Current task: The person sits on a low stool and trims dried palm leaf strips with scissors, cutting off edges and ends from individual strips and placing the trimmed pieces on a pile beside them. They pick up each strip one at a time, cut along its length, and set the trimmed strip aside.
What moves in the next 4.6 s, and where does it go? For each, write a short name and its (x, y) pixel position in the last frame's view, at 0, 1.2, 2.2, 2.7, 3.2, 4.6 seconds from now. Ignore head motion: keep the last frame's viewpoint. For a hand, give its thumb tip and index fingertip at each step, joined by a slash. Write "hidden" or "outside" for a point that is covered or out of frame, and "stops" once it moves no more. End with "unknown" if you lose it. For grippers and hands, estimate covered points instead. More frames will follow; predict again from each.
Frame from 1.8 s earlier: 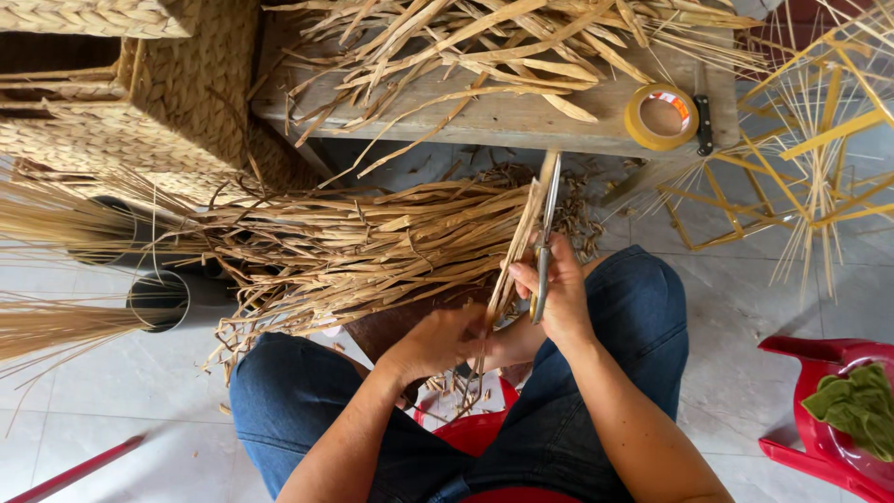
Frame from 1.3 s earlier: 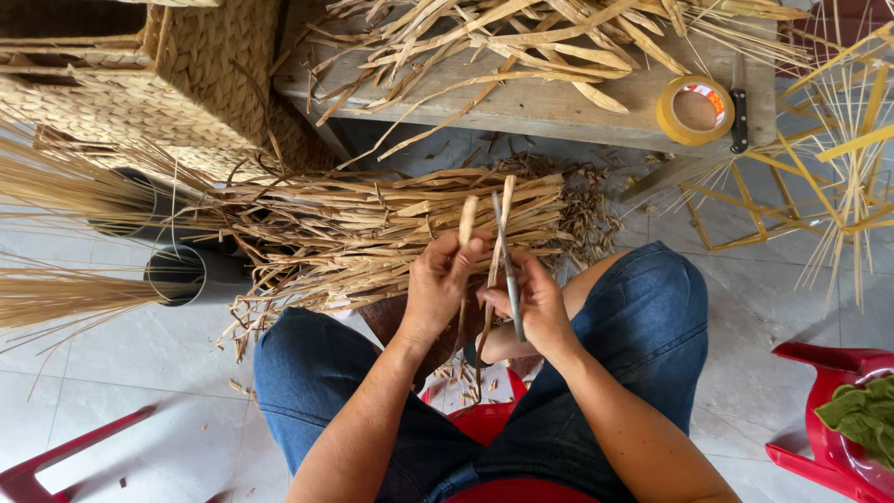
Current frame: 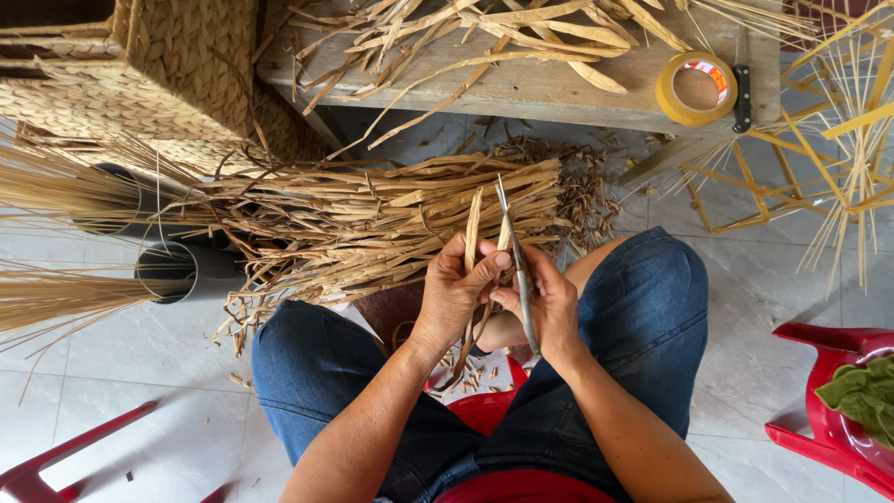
metal scissors: (518, 263) (545, 273) (571, 263) (710, 324) (702, 376) (641, 333)
pair of dried palm leaf strips: (482, 272) (487, 263) (537, 288) (551, 311) (465, 338) (529, 303)
left hand: (499, 257)/(495, 256) (496, 258)/(509, 245) (525, 310)/(522, 300) (490, 283)/(531, 284) (405, 256)/(440, 258) (532, 308)/(548, 320)
right hand: (488, 288)/(508, 241) (528, 310)/(547, 255) (539, 288)/(554, 253) (642, 334)/(671, 303) (659, 390)/(679, 354) (593, 374)/(611, 331)

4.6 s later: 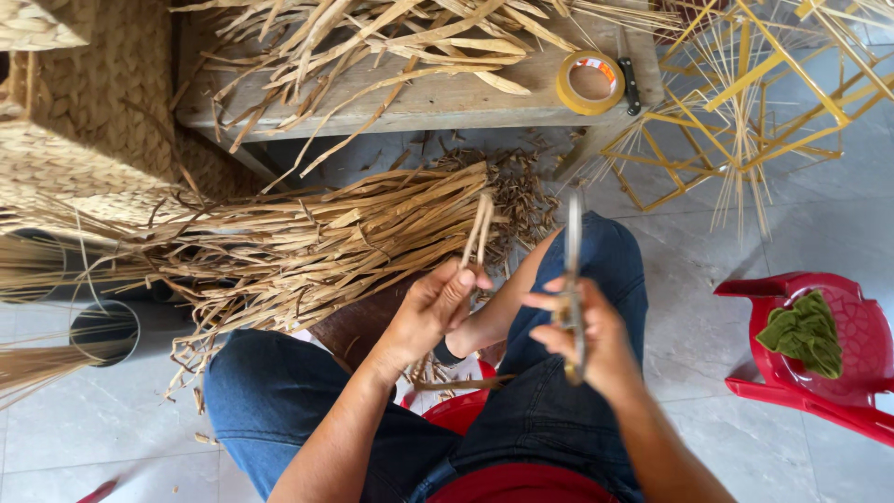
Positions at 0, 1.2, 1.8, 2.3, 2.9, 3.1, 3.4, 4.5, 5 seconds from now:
metal scissors: (573, 286) hidden (535, 186) (542, 186) (519, 200) (503, 217) (508, 224) (484, 291) (533, 266)
pair of dried palm leaf strips: hidden hidden hidden (425, 256) (450, 262) (460, 256) (458, 263) (452, 291) (452, 266)
left hand: (467, 275)/(485, 286) (282, 207)/(279, 193) (416, 251)/(417, 237) (412, 268)/(399, 265) (442, 277)/(438, 263) (460, 270)/(461, 259) (460, 275)/(458, 265) (455, 266)/(456, 270) (465, 263)/(446, 248)

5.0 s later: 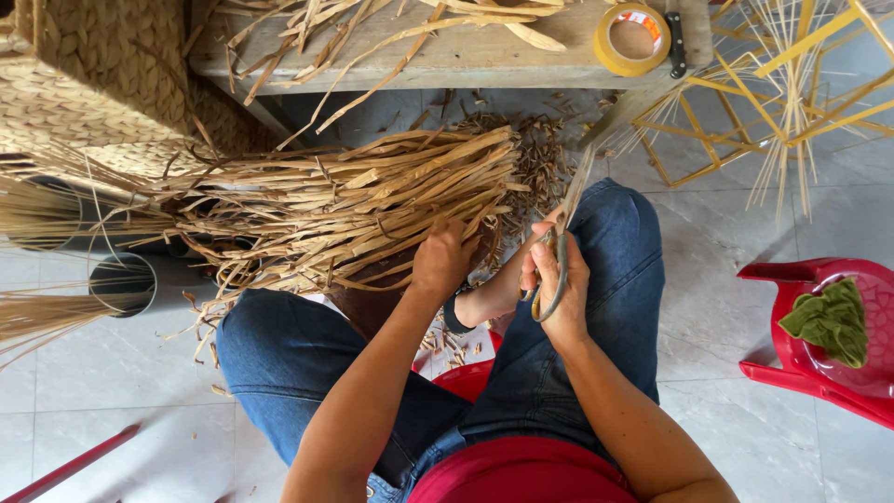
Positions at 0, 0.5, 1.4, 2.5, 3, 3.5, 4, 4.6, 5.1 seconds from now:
metal scissors: (560, 235) (576, 234) (566, 220) (498, 263) (523, 253) (568, 241) (622, 278) (694, 270) (582, 306)
pair of dried palm leaf strips: (472, 231) (486, 241) (473, 270) (455, 275) (458, 275) (475, 278) (493, 281) (401, 283) (469, 290)
left hand: (485, 229)/(467, 211) (490, 251)/(486, 236) (495, 261)/(501, 243) (474, 240)/(477, 238) (482, 247)/(485, 242) (525, 300)/(511, 277) (438, 251)/(466, 228) (399, 244)/(442, 257) (478, 274)/(499, 309)
right hand: (535, 236)/(531, 219) (534, 235)/(551, 206) (518, 249)/(539, 206) (473, 290)/(494, 241) (479, 285)/(498, 245) (524, 255)/(534, 230) (586, 290)/(595, 262) (652, 294)/(665, 259) (564, 343)/(565, 291)

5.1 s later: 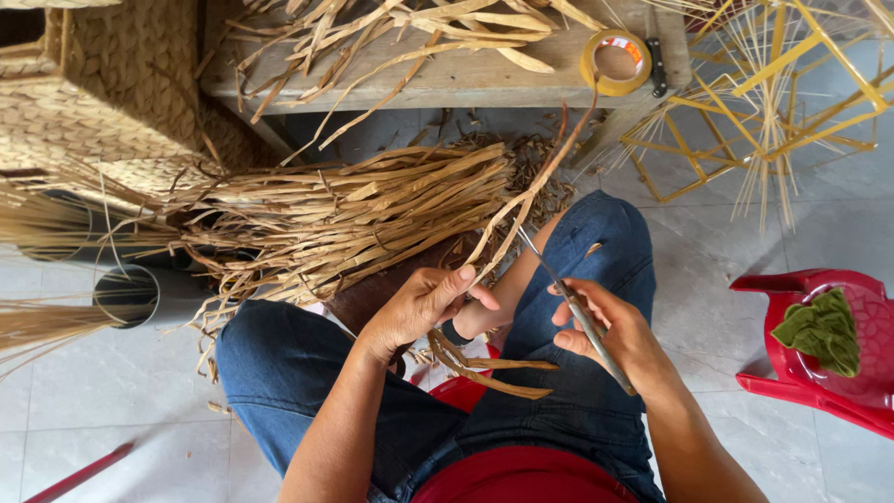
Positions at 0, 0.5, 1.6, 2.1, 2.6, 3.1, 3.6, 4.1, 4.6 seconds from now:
metal scissors: (573, 305) (612, 299) (461, 286) (410, 162) (477, 40) (559, 182) (573, 199) (533, 218) (479, 254)
pair of dried palm leaf strips: (461, 286) (493, 273) (394, 262) (267, 143) (397, 20) hidden hidden hidden hidden
long dried palm leaf strip: hidden hidden hidden hidden hidden hidden (436, 220) (452, 248) (428, 229)
left hand: (470, 270)/(491, 306) (504, 263)/(515, 297) (358, 225)/(401, 248) (167, 245)/(203, 203) (362, 203)/(353, 188) (434, 222)/(427, 197) (426, 232)/(418, 225) (459, 259)/(454, 241) (430, 239)/(432, 223)
right hand: (556, 341)/(556, 291) (593, 322)/(593, 301) (448, 326)/(453, 276) (421, 148)/(393, 112) (433, 14)/(443, 9) (533, 180)/(535, 161) (540, 203)/(560, 175) (489, 241)/(509, 203) (458, 302)/(483, 235)

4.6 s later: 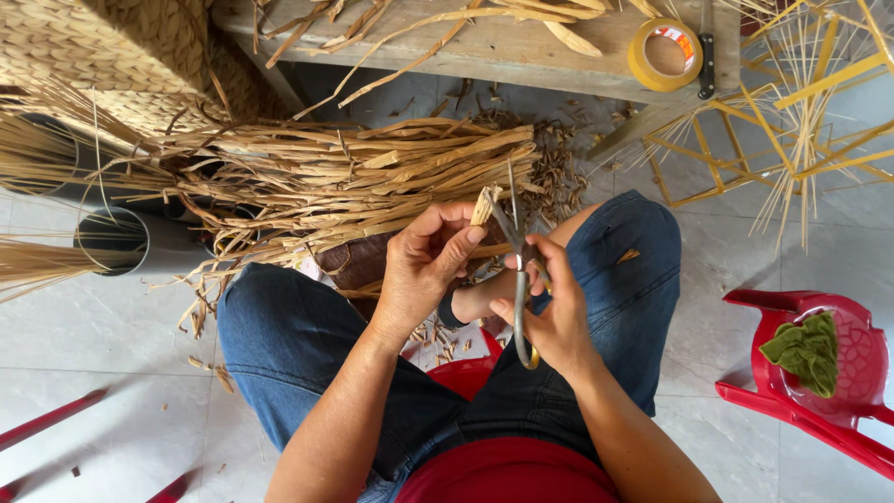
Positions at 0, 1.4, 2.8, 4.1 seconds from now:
metal scissors: (521, 254) (605, 245) (511, 279) (776, 293)
long dried palm leaf strip: (475, 224) (497, 267) (486, 269) (545, 288)
left hand: (476, 235)/(479, 217) (555, 325)/(551, 297) (481, 252)/(483, 249) (511, 269)/(535, 253)
right hand: (492, 303)/(528, 235) (543, 279)/(568, 238) (489, 326)/(523, 260) (732, 289)/(744, 266)

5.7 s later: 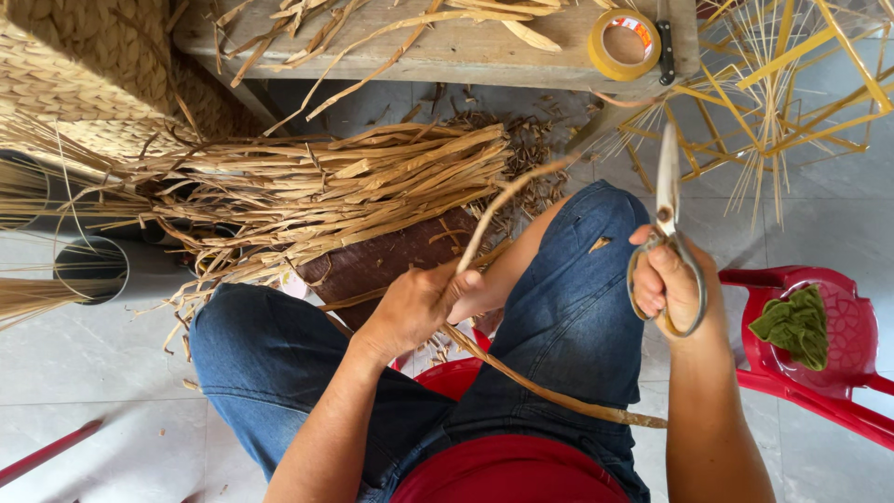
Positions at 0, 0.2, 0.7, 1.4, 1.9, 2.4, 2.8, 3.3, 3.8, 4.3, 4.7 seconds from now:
metal scissors: (666, 224) (625, 261) (482, 271) (489, 164) (563, 235) (581, 210) (525, 247) (474, 273) (471, 282) (502, 280) (625, 257)
long dried palm leaf strip: (454, 321) (449, 310) (343, 228) hidden hidden hidden hidden hidden hidden hidden hidden
flat dried palm leaf strip: (363, 296) (363, 296) (363, 296) (399, 281) (433, 240) (457, 277) (463, 266) (424, 258) (442, 282) (460, 287) (504, 304)
left hand: (476, 277)/(476, 277) (430, 235)/(457, 244) (241, 229)/(270, 186) (442, 256)/(440, 247) (447, 249)/(434, 237) (452, 297)/(448, 288) (471, 286)/(449, 251) (422, 256)/(428, 244) (441, 262)/(448, 262) (461, 268)/(463, 268) (518, 328)/(523, 321)
right hand: (659, 248)/(639, 240) (593, 289)/(595, 261) (486, 254)/(474, 224) (469, 170)/(473, 143) (539, 237)/(549, 217) (529, 235)/(554, 205) (479, 263)/(504, 231) (449, 313)/(471, 245) (444, 323)/(469, 265) (467, 303)/(480, 275) (573, 266)/(592, 238)

